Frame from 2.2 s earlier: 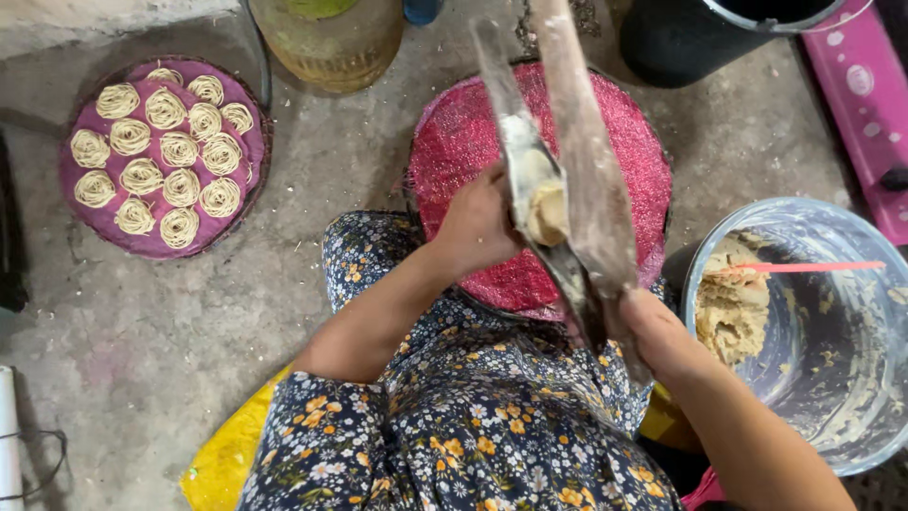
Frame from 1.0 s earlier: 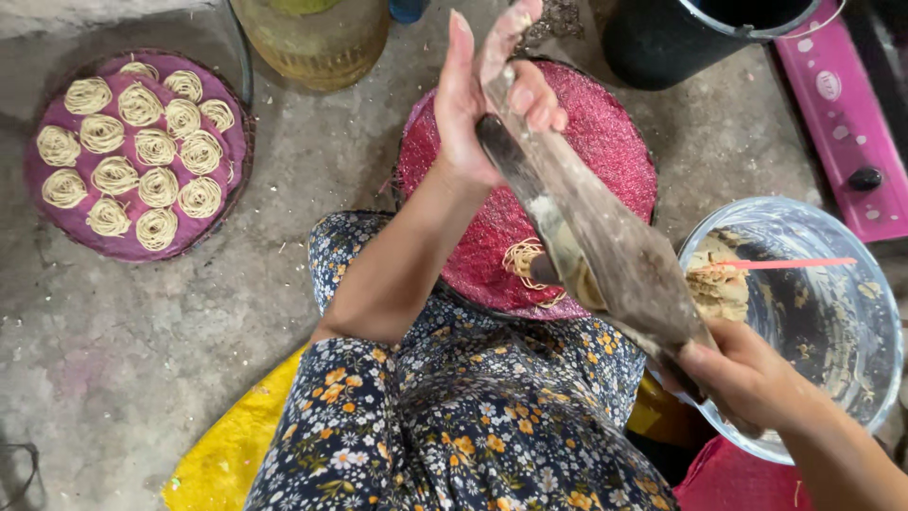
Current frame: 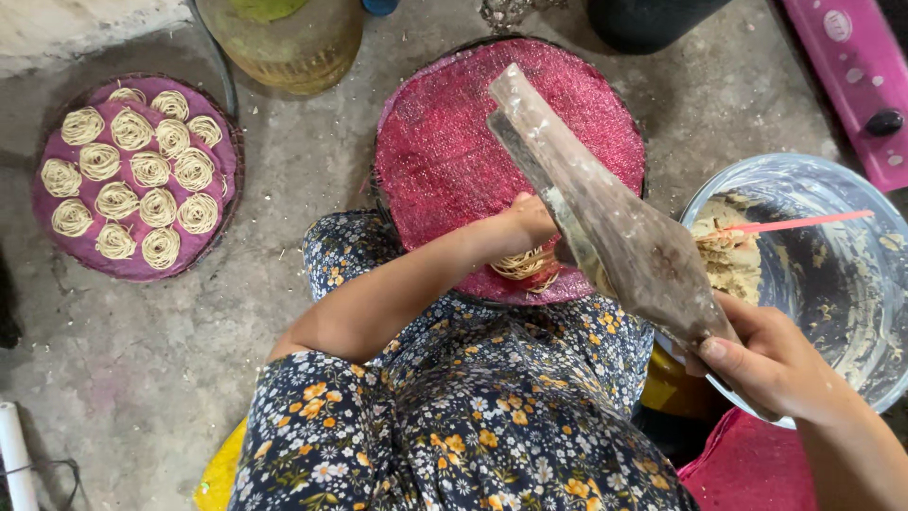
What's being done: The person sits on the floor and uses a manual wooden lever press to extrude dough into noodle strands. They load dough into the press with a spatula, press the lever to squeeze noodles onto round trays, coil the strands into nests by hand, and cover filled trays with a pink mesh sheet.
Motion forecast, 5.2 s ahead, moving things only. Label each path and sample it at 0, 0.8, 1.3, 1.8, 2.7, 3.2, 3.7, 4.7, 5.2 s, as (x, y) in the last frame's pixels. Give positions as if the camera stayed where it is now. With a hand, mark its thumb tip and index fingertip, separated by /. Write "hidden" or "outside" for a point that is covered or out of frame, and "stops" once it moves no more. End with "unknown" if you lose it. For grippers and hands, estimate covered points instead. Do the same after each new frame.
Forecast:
wooden press half with metal barrel: (580, 248) (589, 206) (468, 193) (443, 210) (486, 219) (517, 189) (525, 144) (705, 225) (620, 70)
wooden press half with white plunger: (638, 253) (646, 191) (510, 174) (495, 192) (532, 208) (560, 169) (567, 111) outside (797, 163)
left hand: (587, 209)/(593, 207) (513, 178)/(508, 122) (297, 12)/outside (268, 7)/outside (423, 101)/(479, 110) (479, 193)/(478, 185) (543, 149)/(533, 100) (708, 244)/(726, 224) (659, 108)/(678, 46)
right hand: (709, 346)/(675, 314) (703, 303)/(659, 295) (580, 224)/(568, 255) (579, 246)/(566, 254) (602, 275)/(584, 262) (621, 246)/(604, 232) (612, 209)/(584, 210) outside (630, 248)/(639, 227)

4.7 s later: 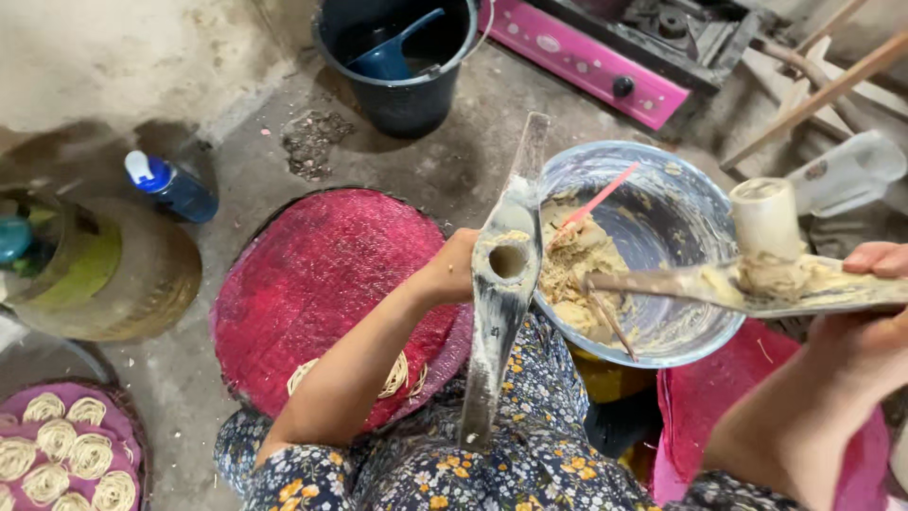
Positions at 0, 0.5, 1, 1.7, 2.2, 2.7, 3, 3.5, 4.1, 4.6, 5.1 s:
wooden press half with metal barrel: (505, 264) (299, 254) (214, 276) (237, 282) (242, 273) (258, 282) (326, 249) (556, 244) (541, 196) (563, 211) (506, 196)
wooden press half with white plunger: (773, 281) (489, 219) (406, 266) (431, 269) (433, 263) (446, 281) (465, 286) (586, 282) (527, 257) (533, 275) (549, 257)
wooden spatula: (613, 321) (613, 321) (600, 279) (583, 228) (623, 239) (644, 295) (653, 302) (741, 169) (757, 111) (747, 145) (725, 149)
left hand: (515, 278)/(520, 254) (358, 249)/(337, 209) (255, 283)/(249, 246) (306, 282)/(289, 238) (308, 281)/(291, 239) (330, 288)/(308, 247) (396, 254)/(383, 222) (563, 231)/(565, 204) (546, 191)/(534, 176) (554, 204)/(547, 189) (515, 191)/(507, 174)
right hand: outside/(880, 286) (489, 296)/(487, 275) (542, 290)/(550, 275) (560, 260)/(569, 259) (602, 254)/(604, 257) (603, 306)/(601, 303) (661, 314)/(652, 308) (730, 202)/(708, 161) (744, 139)/(772, 117) (640, 193)/(641, 181) (705, 172)/(708, 148)

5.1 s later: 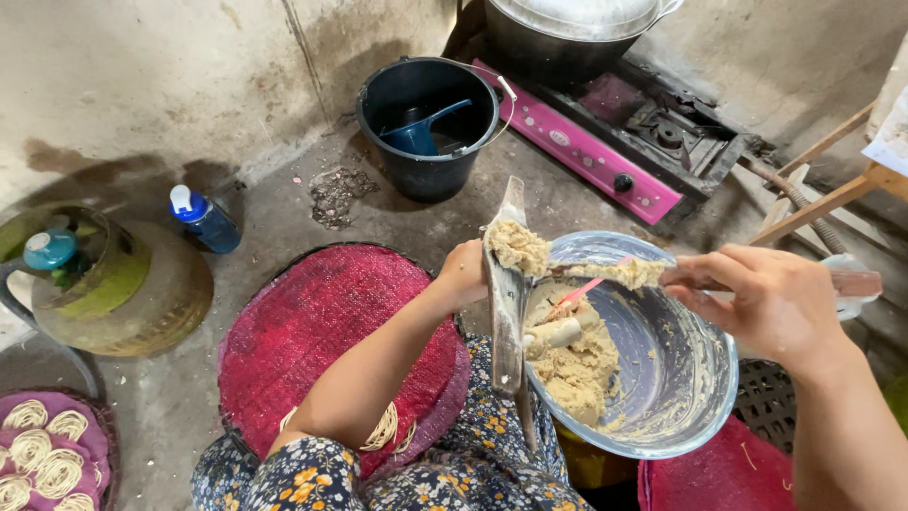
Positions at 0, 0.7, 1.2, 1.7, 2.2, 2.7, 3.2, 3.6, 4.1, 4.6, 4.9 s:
wooden press half with metal barrel: (506, 277) (535, 293) (538, 269) (506, 260) (490, 259) (341, 239) (219, 362) (235, 378) (269, 364) (216, 436) (273, 404)
wooden press half with white plunger: (539, 338) (512, 345) (528, 334) (505, 342) (500, 353) (451, 317) (380, 348) (263, 349) (272, 334) (254, 341) (301, 307)
wooden spatula: (688, 277) (661, 274) (595, 291) (579, 326) (578, 334) (668, 339) hidden hidden hidden hidden hidden
left hand: (515, 273)/(509, 257) (535, 291)/(527, 271) (537, 264)/(529, 249) (508, 265)/(501, 250) (492, 266)/(488, 246) (387, 253)/(390, 226) (253, 376)/(239, 284) (270, 401)/(243, 342) (292, 383)/(271, 338) outside outside/(27, 221)
right hand: (676, 288)/(680, 269) (592, 296)/(587, 281) (611, 310)/(624, 296) (592, 335)/(603, 319) (581, 337)/(588, 318) (649, 350)/(666, 337) (417, 377)/(370, 309) (295, 429)/(250, 322) (317, 417)/(288, 314) (377, 352)/(348, 388) (418, 345)/(413, 395)

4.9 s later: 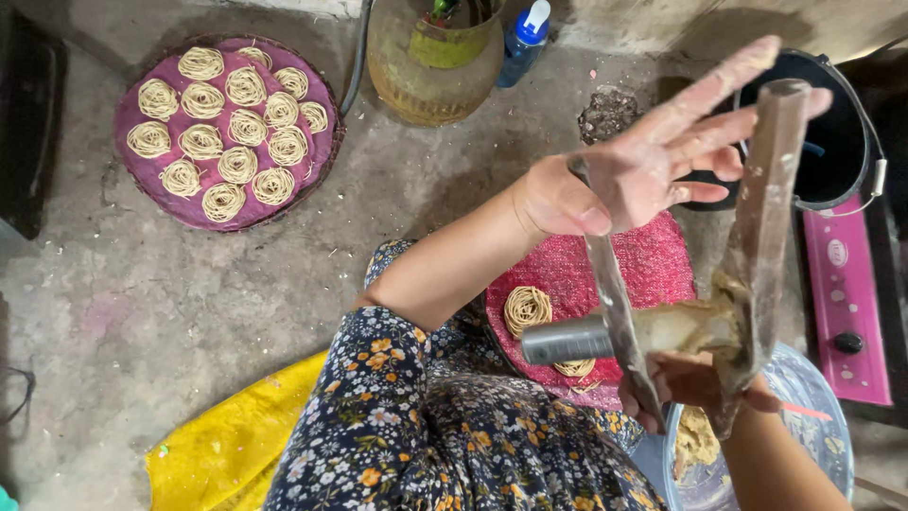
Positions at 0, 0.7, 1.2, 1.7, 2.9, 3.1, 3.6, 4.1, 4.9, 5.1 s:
wooden press half with metal barrel: (610, 319) (560, 238) (560, 248) (556, 253) (605, 240) (600, 270) (594, 273) (599, 282) (599, 285) (595, 277)
wooden press half with white plunger: (745, 291) (615, 226) (617, 251) (612, 260) (657, 267) (655, 283) (635, 276) (651, 304) (642, 308) (638, 301)
left hand: (594, 233)/(744, 59) (502, 56)/(550, 74) (480, 44)/(533, 78) (469, 47)/(521, 84) (555, 215)/(543, 187) (562, 72)/(643, 97) (568, 100)/(619, 117) (565, 101)/(624, 118) (616, 197)/(631, 217) (600, 264)/(606, 273)
right hand: (716, 370)/(610, 369) (661, 312)/(602, 284) (667, 350)/(628, 306) (652, 358)/(619, 320) (662, 367)/(639, 316) (679, 382)/(638, 328) (660, 351)/(627, 338) (672, 385)/(646, 351) (670, 400)/(658, 355) (664, 391)/(656, 348)

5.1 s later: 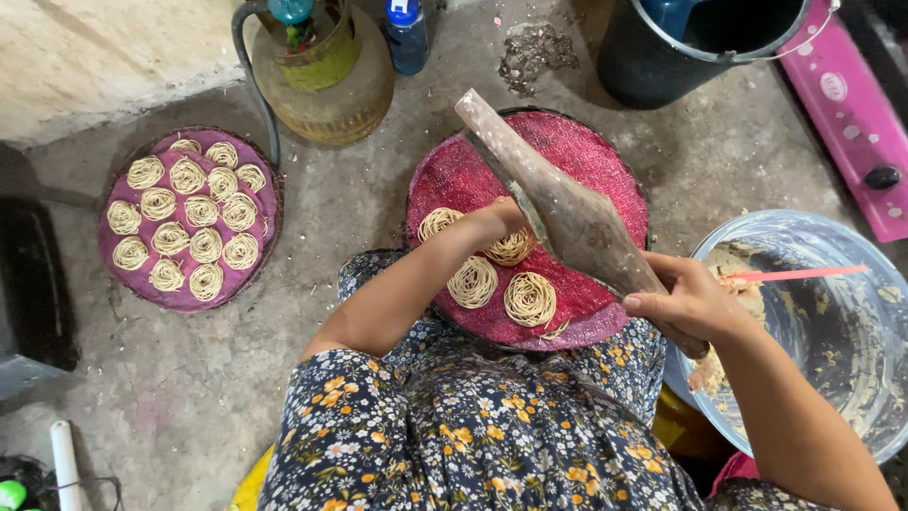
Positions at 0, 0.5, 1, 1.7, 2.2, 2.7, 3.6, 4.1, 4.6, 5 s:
wooden press half with metal barrel: (532, 217) (571, 194) (579, 235) (579, 252) hidden hidden (639, 227) (641, 218) (640, 224) (660, 215)
wooden press half with white plunger: (582, 224) (627, 208) (623, 234) (632, 264) (627, 274) (632, 265) (672, 220) (674, 211) (678, 222) (690, 265)
left hand: (548, 201)/(564, 208) (530, 195)/(518, 172) (495, 58)/(572, 46) (477, 78)/(553, 76) (484, 105)/(565, 99) (589, 262)/(586, 257) (565, 49)/(634, 38) (555, 25)/(634, 26) (538, 18)/(624, 31) (584, 86)/(662, 96)
right hand: (632, 304)/(621, 263) (655, 293)/(639, 270) (669, 291)/(646, 301) (683, 329)/(666, 295) (682, 345)/(662, 312) (688, 339)/(672, 302) (712, 273)/(691, 293) (720, 282)/(699, 288) (723, 290)/(705, 269) (727, 330)/(714, 308)

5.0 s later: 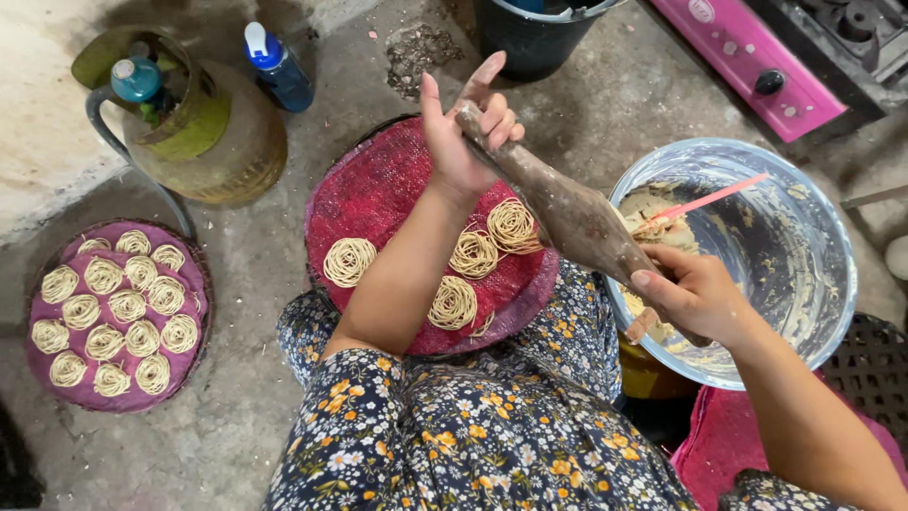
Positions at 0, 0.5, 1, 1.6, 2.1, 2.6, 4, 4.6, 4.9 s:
wooden press half with metal barrel: (535, 185) (557, 169) (577, 155) (591, 255) (708, 257) (658, 223) (520, 198) (501, 180) (641, 208)
wooden press half with white plunger: (582, 224) (589, 204) (617, 166) (547, 110) (751, 305) (867, 278) (618, 217) (579, 219) (667, 251)
wooden spatula: (643, 324) (643, 324) (643, 324) (643, 324) (643, 324) (643, 324) (714, 270) (707, 326) (862, 278)
left hand: (428, 82)/(499, 73) (542, 202)/(543, 207) (526, 201)/(529, 145) (582, 198)/(571, 172) (652, 267)/(669, 251) (656, 240)/(665, 218) (567, 227)/(575, 173) (554, 201)/(547, 164) (646, 227)/(640, 180)
right hand: (635, 275)/(624, 256) (636, 264)/(630, 247) (657, 242)/(644, 221) (542, 131)/(552, 45) (779, 204)/(819, 169) outside (668, 269)/(660, 268) (701, 340)/(696, 328) (839, 304)/(815, 277)

